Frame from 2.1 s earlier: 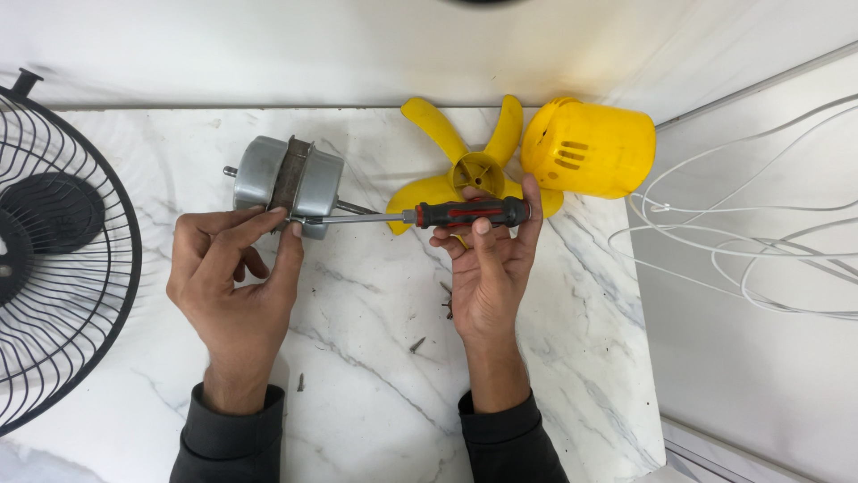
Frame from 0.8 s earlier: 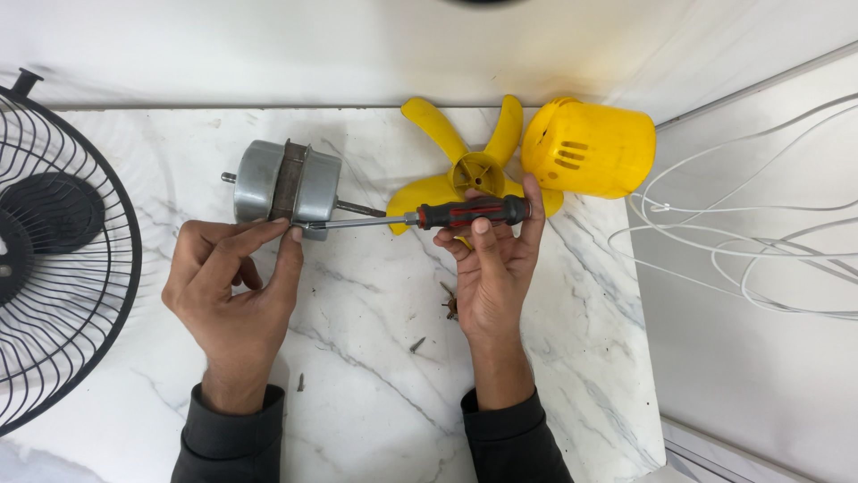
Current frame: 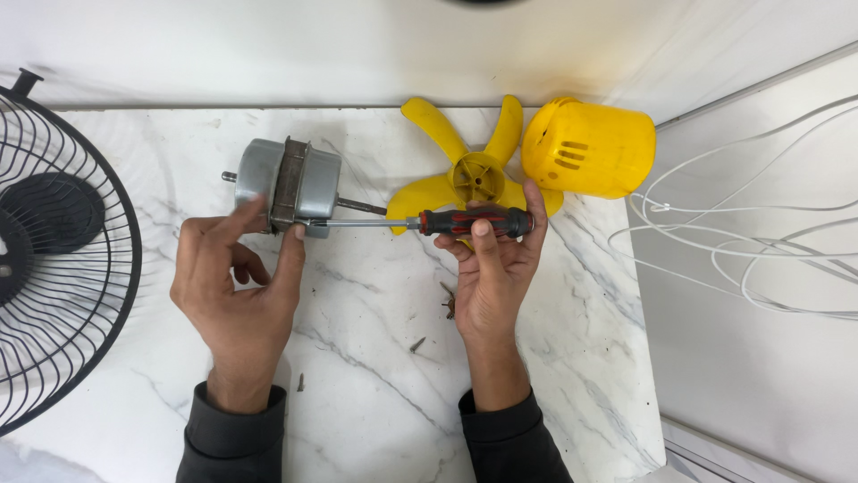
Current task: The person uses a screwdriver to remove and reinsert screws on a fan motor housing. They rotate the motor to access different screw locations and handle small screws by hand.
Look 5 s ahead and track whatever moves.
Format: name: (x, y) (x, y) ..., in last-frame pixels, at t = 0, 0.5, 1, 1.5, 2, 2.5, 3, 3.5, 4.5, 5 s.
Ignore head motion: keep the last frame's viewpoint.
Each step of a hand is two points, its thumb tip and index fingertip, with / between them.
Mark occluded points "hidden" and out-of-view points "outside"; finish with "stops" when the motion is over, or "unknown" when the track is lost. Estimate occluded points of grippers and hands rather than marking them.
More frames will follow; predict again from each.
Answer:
left hand: (298, 229)/(268, 207) (308, 232)/(277, 210) (313, 235)/(293, 214) stops
right hand: (483, 224)/(527, 182) (486, 221)/(529, 179) (491, 216)/(532, 177) (483, 220)/(524, 177) (485, 223)/(532, 178) (488, 217)/(536, 174) (491, 214)/(545, 173) (489, 211)/(543, 171) (489, 221)/(539, 175) (498, 213)/(536, 170)

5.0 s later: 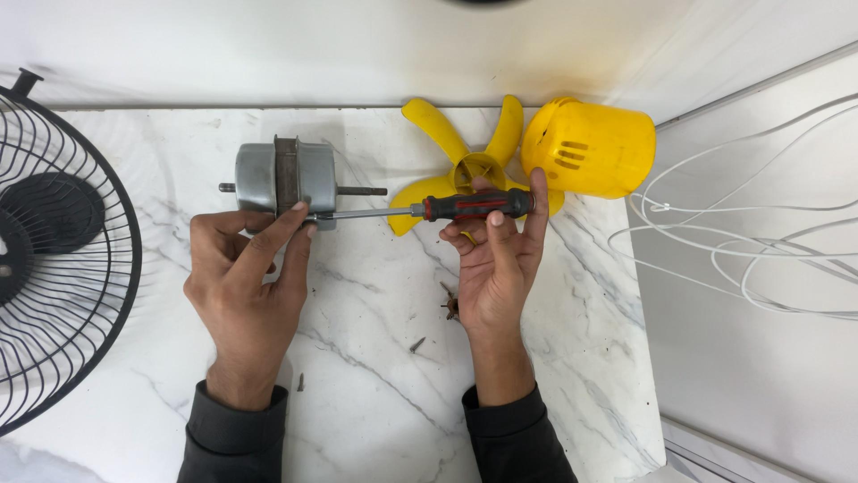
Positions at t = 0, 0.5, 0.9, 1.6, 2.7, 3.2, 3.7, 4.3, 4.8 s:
red and black screwdriver: (446, 207) (446, 209) (446, 212) (578, 439) hidden hidden (566, 476) (558, 462) (442, 208)
right hand: (498, 212)/(536, 169) (494, 211)/(540, 167) (499, 214)/(532, 175) (606, 441)/(612, 440) unknown

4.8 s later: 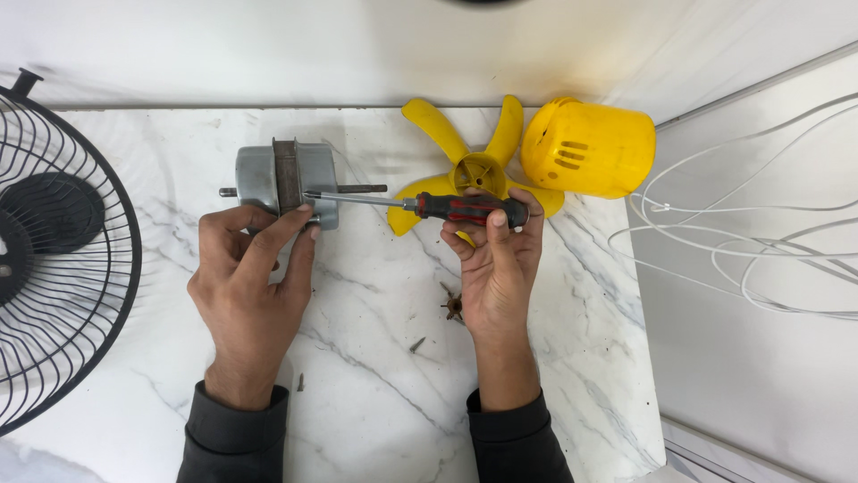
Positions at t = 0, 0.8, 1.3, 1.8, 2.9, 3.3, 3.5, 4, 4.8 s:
left hand: (313, 228)/(302, 212) (313, 229)/(300, 213) (308, 228)/(297, 211) (303, 229)/(292, 210) (307, 228)/(276, 210) (306, 227)/(274, 212) (304, 227)/(274, 212) (297, 227)/(267, 212) (255, 225)/(252, 212)
right hand: (502, 215)/(511, 194) (509, 209)/(522, 183) (499, 211)/(517, 176) (490, 212)/(519, 170) (495, 207)/(517, 165) (495, 205)/(516, 163) (498, 210)/(519, 165) (486, 215)/(509, 167) (491, 212)/(510, 168)

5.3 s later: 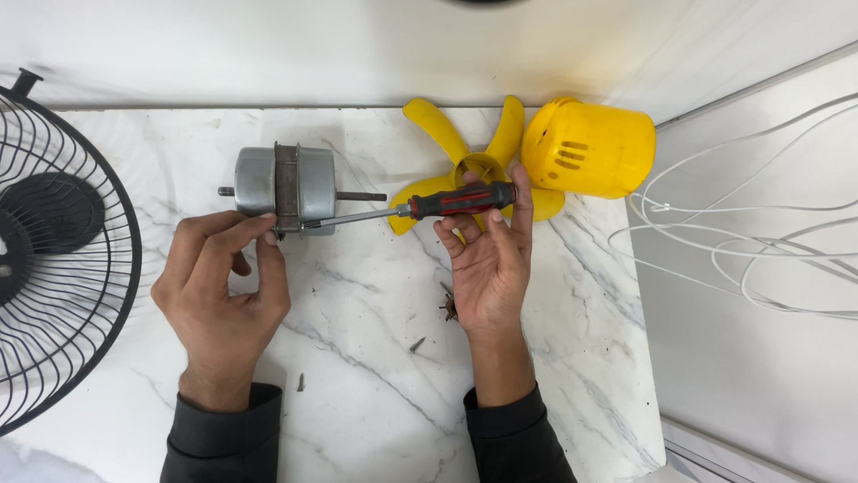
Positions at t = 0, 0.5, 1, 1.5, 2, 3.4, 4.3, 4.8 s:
left hand: (266, 234)/(265, 219) (270, 230)/(260, 220) (270, 224)/(256, 224) (275, 229)/(261, 227) (272, 228)/(265, 224) (307, 229)/(270, 227) (296, 225)/(263, 219) (299, 228)/(266, 227)
right hand: (496, 213)/(514, 167) (493, 210)/(513, 168) (496, 208)/(513, 172) (493, 210)/(514, 172) (510, 217)/(512, 194) (487, 216)/(531, 170) (483, 224)/(514, 178) (480, 217)/(519, 172)

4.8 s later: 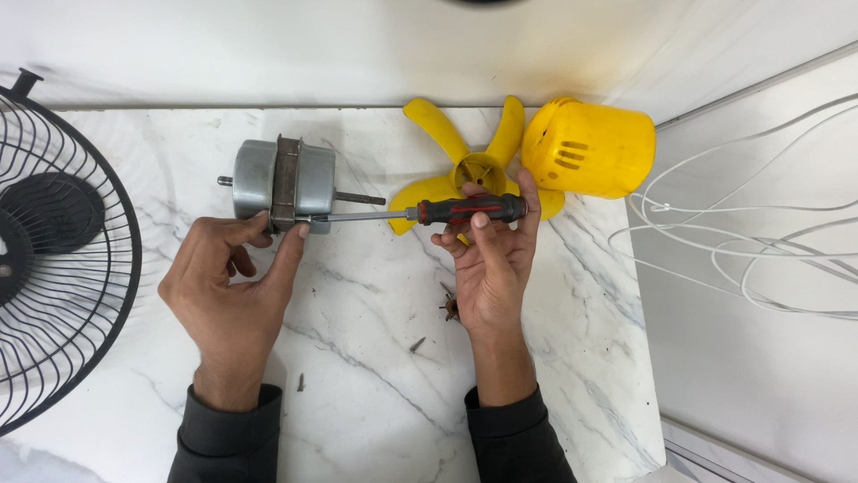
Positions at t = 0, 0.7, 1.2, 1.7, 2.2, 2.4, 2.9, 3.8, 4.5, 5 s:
silver metal fan motor: (284, 184) (283, 186) (283, 185) (283, 187) (284, 188) (284, 186) (286, 188) (292, 187) (291, 194) (283, 217)
red and black screwdriver: (441, 211) (440, 213) (438, 212) (438, 213) (438, 216) (436, 217) (435, 221) (438, 236) (436, 245) (427, 258)
left hand: (298, 228)/(265, 227) (297, 232)/(262, 231) (294, 232)/(261, 229) (300, 235)/(259, 231) (297, 236)/(259, 232) (295, 236)/(260, 230) (307, 240)/(258, 232) (316, 233)/(262, 219) (299, 242)/(263, 224) (290, 269)/(256, 262)
right hand: (480, 216)/(519, 171) (483, 222)/(525, 174) (477, 222)/(520, 174) (474, 222)/(520, 172) (474, 219)/(516, 175) (475, 227)/(515, 178) (470, 234)/(512, 185) (469, 254)/(497, 220) (471, 255)/(491, 224) (450, 275)/(486, 220)

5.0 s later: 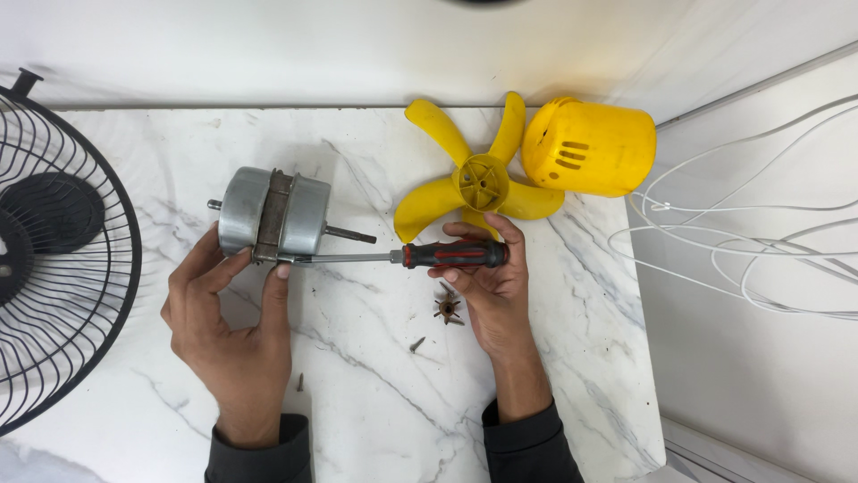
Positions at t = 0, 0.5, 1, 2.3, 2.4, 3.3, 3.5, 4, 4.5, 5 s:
left hand: (283, 267)/(247, 261) (290, 274)/(255, 271) (301, 288)/(259, 265) (306, 293)/(255, 255) (306, 292)/(253, 254) (309, 292)/(244, 251) (310, 292)/(246, 249) (309, 292)/(239, 248) stops
right hand: (447, 272)/(484, 216) (458, 278)/(495, 221) (478, 271)/(506, 218) (474, 262)/(505, 214) (473, 265)/(505, 215) (465, 269)/(496, 217) (467, 266)/(499, 214) (464, 268)/(496, 213) (464, 267)/(496, 216) (461, 271)/(487, 223)

